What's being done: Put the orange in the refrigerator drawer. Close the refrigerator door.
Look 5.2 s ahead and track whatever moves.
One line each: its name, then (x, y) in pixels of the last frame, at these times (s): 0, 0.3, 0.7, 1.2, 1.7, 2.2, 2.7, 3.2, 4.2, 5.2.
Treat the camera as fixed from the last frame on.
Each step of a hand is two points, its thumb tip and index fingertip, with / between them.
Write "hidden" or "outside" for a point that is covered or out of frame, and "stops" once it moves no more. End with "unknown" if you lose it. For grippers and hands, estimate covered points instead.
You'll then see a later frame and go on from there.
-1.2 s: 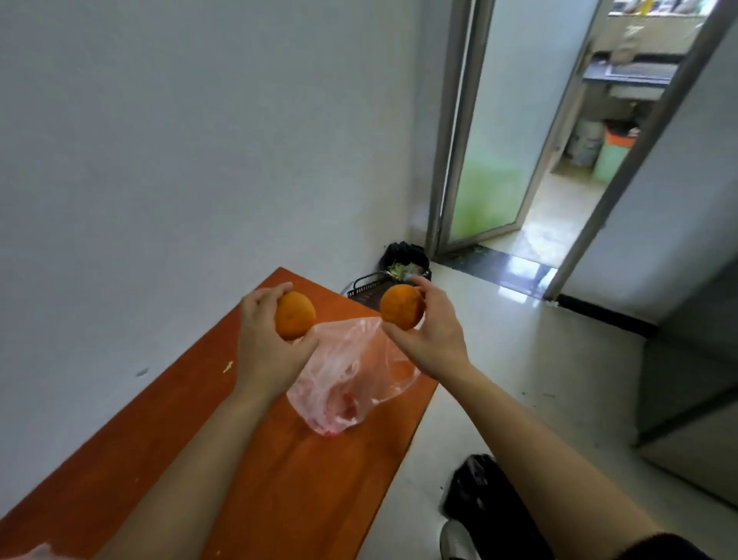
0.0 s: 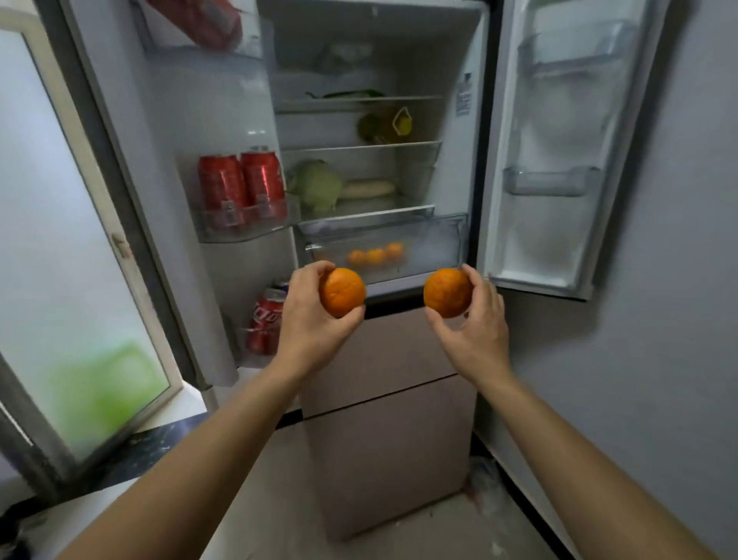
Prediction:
orange: (343, 292) (371, 225) (352, 196) (331, 247) (335, 268) (338, 253) (341, 238) stops
orange: (447, 292) (437, 223) (406, 177) (375, 222) (371, 239) (377, 223) (377, 223) (377, 223) (377, 223) hidden
clear plastic refrigerator drawer: (386, 254) (386, 254) (386, 254) (386, 254) (386, 254) (386, 254) (386, 255) (377, 244) (413, 228) (413, 228)
refrigerator door with torn papers and can racks: (190, 185) (190, 185) (190, 185) (190, 185) (190, 185) (190, 185) (190, 185) (190, 185) (190, 185) (177, 209)
left hand: (363, 309)/(335, 268) (387, 230)/(365, 204) (367, 194)/(349, 177) (347, 233)/(337, 232) (350, 249)/(337, 252) (353, 202)/(347, 212) (380, 265)/(363, 238) (355, 261)/(349, 239) (364, 267)/(351, 260) (173, 260)/(144, 267)
right hand: (427, 309)/(464, 266) (425, 244)/(449, 213) (397, 194)/(414, 174) (370, 233)/(366, 225) (368, 244)/(359, 241) (389, 212)/(386, 212) (413, 257)/(430, 231) (400, 249)/(409, 227) (391, 261)/(391, 248) (276, 328)/(266, 295)

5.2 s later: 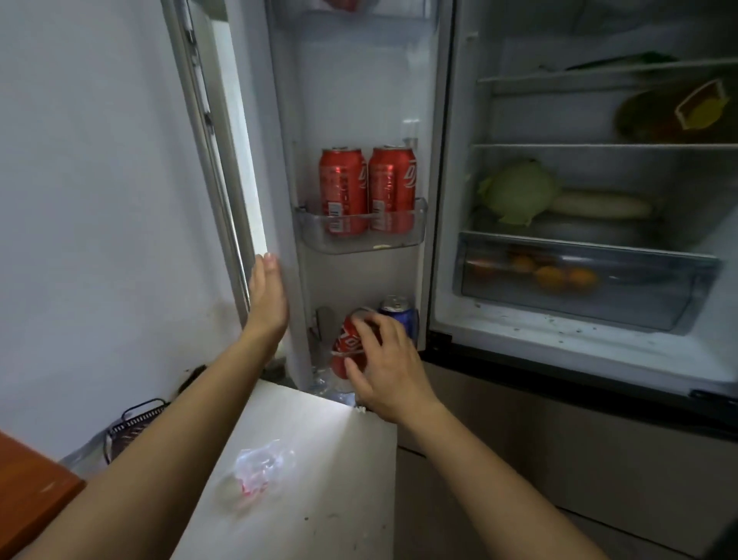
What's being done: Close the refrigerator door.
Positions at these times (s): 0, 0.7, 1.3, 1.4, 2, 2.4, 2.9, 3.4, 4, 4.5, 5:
refrigerator door with torn papers and can racks: (340, 196) (361, 197) (492, 215) (490, 201) (481, 193) (482, 191) (496, 183) stops
left hand: (270, 255)/(261, 252) (283, 238)/(284, 242) (527, 277)/(478, 227) (558, 273)/(507, 221) (522, 302)/(517, 253) (521, 297)/(523, 247) (545, 311)/(544, 275) outside outside outside (708, 287)/(663, 242)
right hand: (347, 361)/(357, 317) (352, 364)/(379, 328) (548, 360)/(577, 329) (541, 359)/(573, 327) (560, 330)/(582, 316) (564, 320)/(579, 304) (649, 376)/(645, 355) outside outside outside (682, 387)/(731, 333)

